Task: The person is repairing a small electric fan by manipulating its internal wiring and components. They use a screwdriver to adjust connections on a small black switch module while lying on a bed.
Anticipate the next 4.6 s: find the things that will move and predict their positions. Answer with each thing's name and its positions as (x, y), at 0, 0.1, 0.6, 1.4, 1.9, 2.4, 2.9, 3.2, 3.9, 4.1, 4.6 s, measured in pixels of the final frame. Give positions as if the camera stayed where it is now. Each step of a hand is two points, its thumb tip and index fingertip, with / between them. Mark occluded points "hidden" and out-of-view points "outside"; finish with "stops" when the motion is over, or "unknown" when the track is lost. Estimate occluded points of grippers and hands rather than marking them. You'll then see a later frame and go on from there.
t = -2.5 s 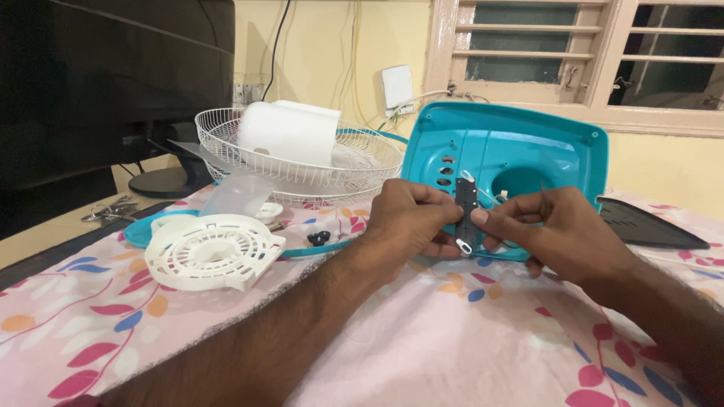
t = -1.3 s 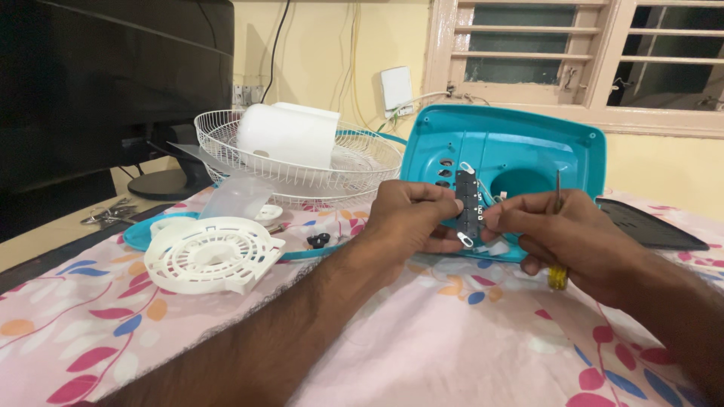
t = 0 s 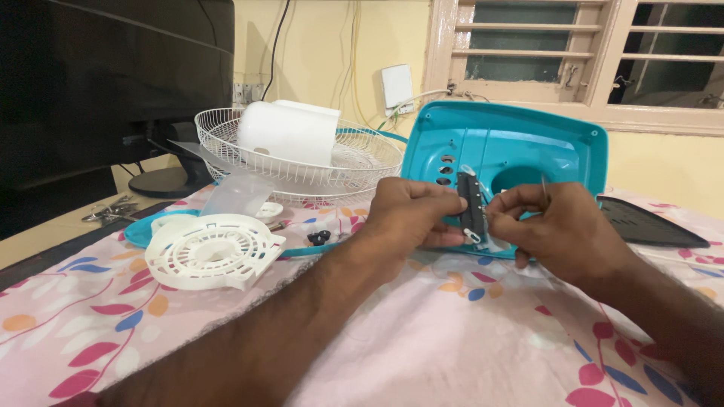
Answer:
yellow-handled screwdriver: (546, 201) hidden hidden hidden (567, 206) (564, 223) (563, 220) (561, 221) (564, 213) (565, 211) (567, 205)
left hand: (461, 200)/(461, 203) (456, 202)/(457, 209) (457, 210)/(468, 192) (474, 214)/(482, 198) (462, 218)/(477, 199) (460, 218)/(478, 198) (462, 218)/(468, 202) (473, 204)/(484, 211) (463, 203)/(465, 207) (460, 206)/(460, 209) (466, 206)/(465, 200)
right hand: (488, 221)/(492, 229) (487, 221)/(494, 226) (496, 213)/(499, 215) (503, 212)/(507, 212) (497, 213)/(500, 216) (496, 200)/(495, 231) (502, 206)/(496, 223) (499, 203)/(495, 221) (486, 217)/(498, 209) (487, 221)/(491, 218) (494, 214)/(493, 208)

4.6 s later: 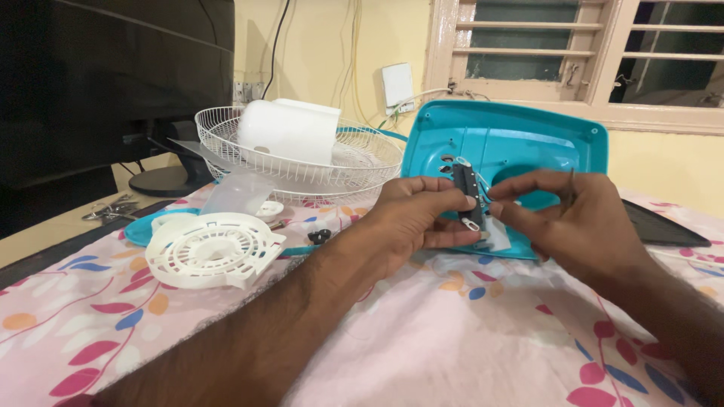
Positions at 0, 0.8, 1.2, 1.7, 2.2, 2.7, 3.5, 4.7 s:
black switch module: (467, 196) (452, 195) (453, 202) (461, 201) stops
yellow-handled screwdriver: (569, 201) (520, 193) (528, 261) (527, 268) (519, 269) (531, 266) (524, 263) (532, 215)
left hand: (467, 202)/(466, 197) (456, 195)/(444, 193) (460, 199)/(448, 186) (462, 189)/(466, 189) (462, 187)/(470, 192) (460, 186)/(467, 189) (465, 188)/(474, 190) (459, 183)/(466, 184)
right hand: (496, 210)/(494, 204) (507, 199)/(502, 175) (496, 232)/(505, 244) (495, 237)/(502, 255) (491, 226)/(496, 246) (491, 223)/(499, 239) (495, 222)/(500, 239) (504, 223)/(503, 208)

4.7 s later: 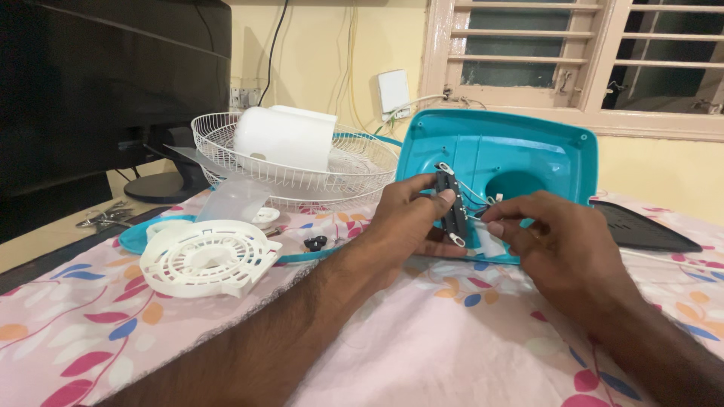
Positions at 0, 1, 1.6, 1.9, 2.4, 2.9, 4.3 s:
yellow-handled screwdriver: (523, 224) (528, 228) (539, 218) (522, 223) (519, 222) (509, 216) (538, 189)
right hand: (496, 232)/(494, 217) (496, 225)/(486, 218) (509, 214)/(522, 217) (475, 233)/(480, 215) (475, 227)/(477, 228) (475, 215)/(474, 233) (526, 195)/(515, 194)

